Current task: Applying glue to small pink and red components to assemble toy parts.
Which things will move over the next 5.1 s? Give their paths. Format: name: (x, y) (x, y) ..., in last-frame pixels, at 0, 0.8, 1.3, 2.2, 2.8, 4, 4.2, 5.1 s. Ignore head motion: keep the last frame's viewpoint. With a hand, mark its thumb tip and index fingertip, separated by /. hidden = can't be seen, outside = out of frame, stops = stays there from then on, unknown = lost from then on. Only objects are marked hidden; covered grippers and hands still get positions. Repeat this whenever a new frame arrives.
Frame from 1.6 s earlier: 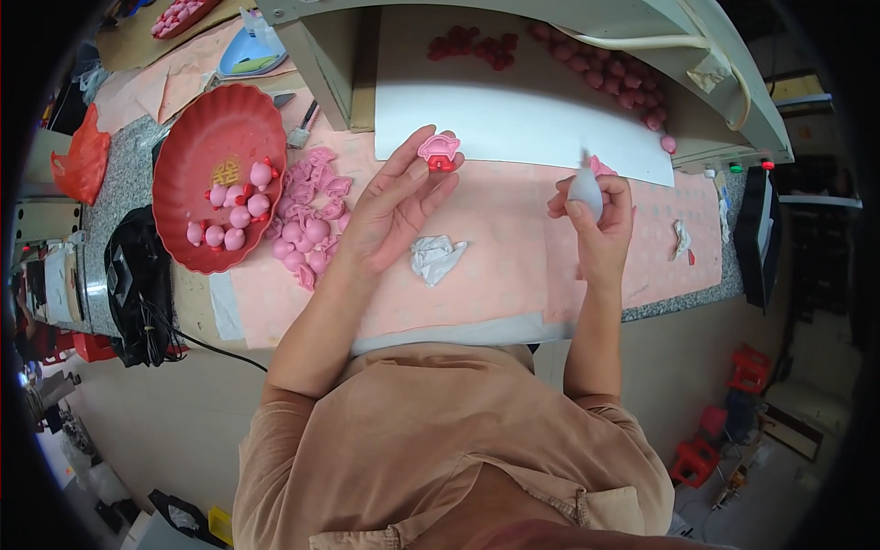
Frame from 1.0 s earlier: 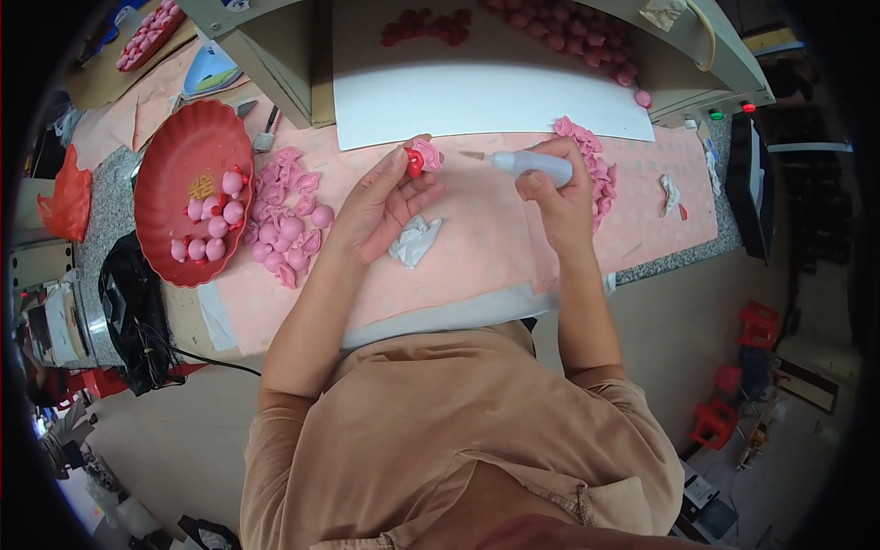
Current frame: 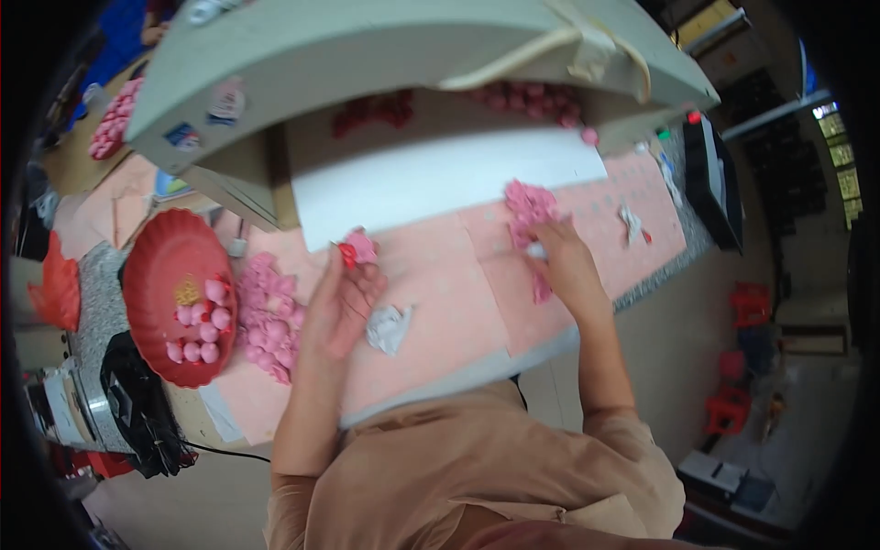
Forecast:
small glue bottle with needle tip: (536, 250) (458, 270) (463, 260) (428, 252) (400, 237) (400, 236) (395, 245) (380, 241)
pink toy half-shell with red feet: (356, 249) (360, 241) (373, 241) (379, 250) (343, 257) (343, 236) (341, 244) (338, 232)
pink domed toy half-shell: hidden (427, 264) (428, 249) (387, 244) (343, 246) (354, 231) (352, 239) (341, 238)
left hand: (330, 250)/(359, 234) (333, 241)/(359, 235) (346, 242)/(371, 238) (366, 252)/(379, 230) (330, 266)/(325, 235) (345, 250)/(327, 221) (344, 258)/(328, 227) (343, 251)/(328, 226)
right hand: (533, 254)/(534, 233) (447, 277)/(438, 254) (434, 265)/(426, 236) (391, 263)/(384, 231) (357, 261)/(352, 232) (359, 244)/(350, 215) (354, 257)/(345, 227) (358, 231)/(342, 221)

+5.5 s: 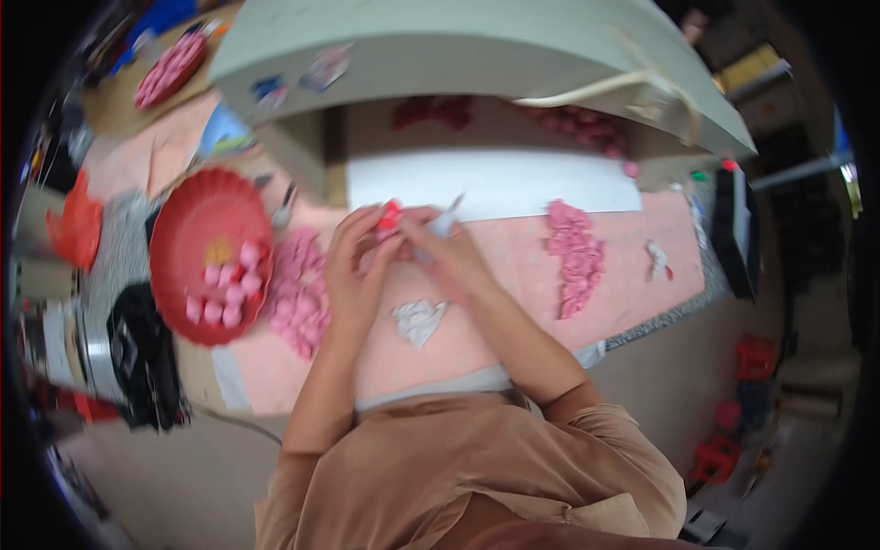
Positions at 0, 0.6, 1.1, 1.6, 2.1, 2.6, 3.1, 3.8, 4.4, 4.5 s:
small glue bottle with needle tip: (440, 227) (472, 232) (462, 241) (458, 239) (459, 242) (478, 252) (590, 280) (578, 203) (464, 123) (460, 125)
pink toy half-shell with red feet: (389, 219) (407, 224) (412, 242) (414, 240) (412, 238) (402, 232) (292, 254) (212, 261) stops
pink domed toy half-shell: (386, 224) (412, 230) (408, 239) (417, 247) (414, 245) (395, 236) (309, 246) (211, 262) stops
left hand: (391, 238)/(380, 213) (412, 246)/(400, 216) (399, 245)/(403, 229) (398, 240)/(416, 234) (397, 237)/(412, 230) (392, 247)/(384, 223) (329, 237)/(325, 216) (512, 205)/(519, 202) (447, 261)/(453, 221) (413, 264)/(415, 225)
right hand: (408, 219)/(399, 218) (444, 224)/(431, 214) (432, 237)/(419, 228) (431, 231)/(423, 236) (432, 240)/(425, 238) (449, 238)/(438, 235) (564, 265)/(567, 254) (552, 186)/(551, 179) (459, 123)/(452, 104) (456, 123)/(450, 107)

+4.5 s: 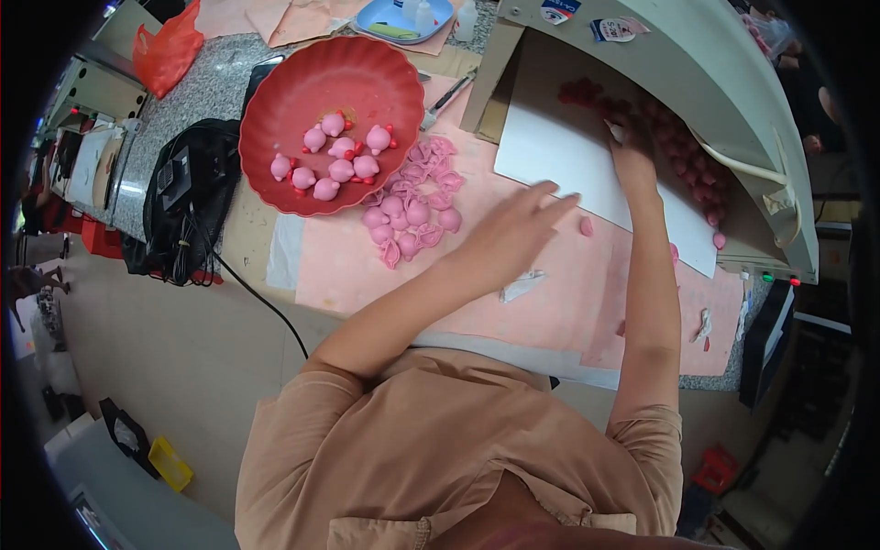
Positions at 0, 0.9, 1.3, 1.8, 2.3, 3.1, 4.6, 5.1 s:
small glue bottle with needle tip: (615, 132) (595, 220) (574, 225) (564, 222) (608, 214) (578, 213) (568, 205) (564, 206)
pink hollow toy half-shell: hidden hidden hidden hidden (542, 178) (542, 188) (527, 184) (519, 188)
small red toy feet piece: hidden (572, 193) (538, 204) (559, 199) (578, 194) (555, 194) stops
left hand: (542, 226)/(564, 194) (559, 188)/(557, 201) (535, 180)/(531, 201) (532, 194)/(530, 198) (541, 171)/(549, 164) (541, 193)/(528, 196) (530, 189)/(520, 195) (525, 183)/(511, 189)
right hand: (612, 129)/(614, 113) (570, 205)/(574, 187) (551, 218)/(555, 193) (541, 217)/(551, 205) (583, 198)/(574, 179) (555, 204)/(546, 191) (553, 205)/(538, 199) (550, 207)/(538, 203)

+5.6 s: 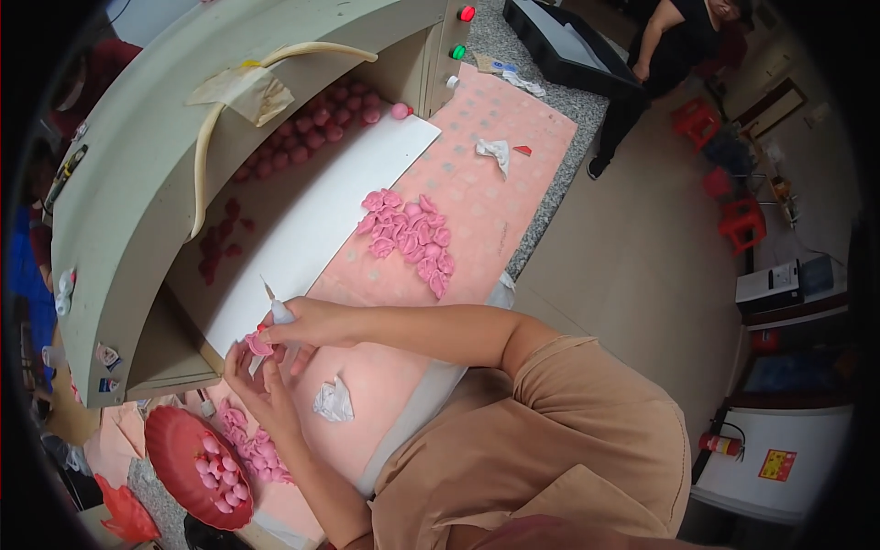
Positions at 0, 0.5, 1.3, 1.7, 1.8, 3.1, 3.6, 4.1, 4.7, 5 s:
small glue bottle with needle tip: (282, 313) (323, 148) (285, 315) stops
pink hollow toy half-shell: (257, 344) (241, 353) (274, 361) (277, 360) (277, 361) (278, 361) (276, 360) (271, 358) (263, 356) (261, 357)
small red toy feet piece: (261, 333) (251, 363) (266, 369) stops
left hand: (262, 358)/(248, 344) (226, 369)/(233, 338) (253, 376)/(265, 351) (255, 372)/(269, 349) (255, 372)/(269, 351) (256, 372)/(273, 351) (257, 374)/(271, 351) (260, 375)/(261, 348) (271, 372)/(255, 349) (271, 373)/(255, 350)
right hand: (263, 340)/(265, 348) (297, 172)/(318, 161) (277, 323)/(281, 306) (277, 336)/(281, 315) stops

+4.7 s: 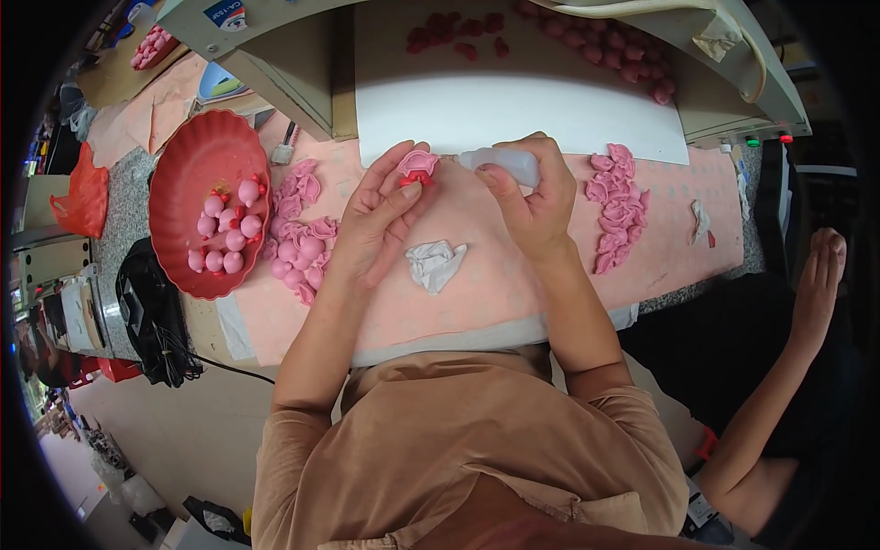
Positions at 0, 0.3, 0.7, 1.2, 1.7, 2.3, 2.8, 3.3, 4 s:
small glue bottle with needle tip: (503, 165) (507, 165) (504, 165) (495, 172) (496, 166) (491, 169) (541, 151) (605, 198) (573, 212)
small red toy feet piece: (417, 177) (416, 178) (415, 177) (413, 174) (410, 173) (413, 178) (412, 175) (395, 171) (398, 173)
left hand: (413, 185)/(412, 148) (412, 186)/(411, 149) (410, 184)/(408, 149) (410, 184)/(406, 148) (402, 177)/(407, 146) (399, 176)/(415, 147) (397, 174)/(416, 148) (375, 171)/(400, 151) (376, 169)/(402, 151)
right hand: (474, 170)/(498, 156) (478, 170)/(501, 154) (477, 170)/(500, 155) (465, 178)/(491, 160) (472, 172)/(494, 158) (467, 173)/(487, 160) (525, 154)/(542, 144) (573, 191)/(589, 190) (548, 216)/(553, 197)

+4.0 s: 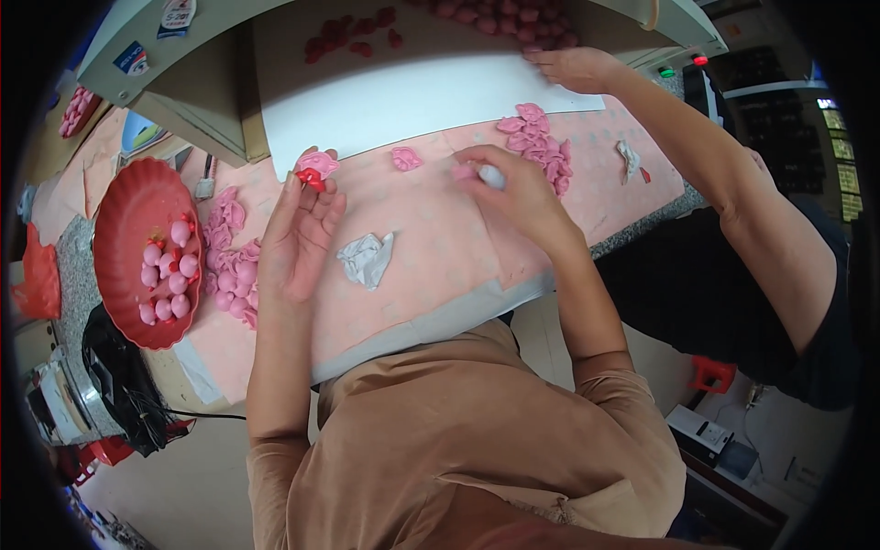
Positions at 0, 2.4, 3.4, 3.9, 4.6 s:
small glue bottle with needle tip: (491, 176) (406, 193) (359, 180) (359, 192) (374, 184)
pink hollow toy half-shell: (316, 164) (359, 185) (324, 181) (309, 195) (329, 184)
small red toy feet piece: (311, 179) (354, 191) (310, 195) (291, 197) (325, 175)
pink domed toy half-shell: (463, 173) (361, 178) (322, 173) (312, 188) (331, 187)
left hand: (289, 180)/(312, 157) (339, 185)/(359, 164) (301, 198)/(302, 170) (305, 198)/(288, 176) (322, 198)/(309, 175)
right hand: (467, 186)/(469, 167) (385, 199)/(360, 166) (345, 177)/(331, 154) (321, 202)/(314, 173) (338, 193)/(329, 163)

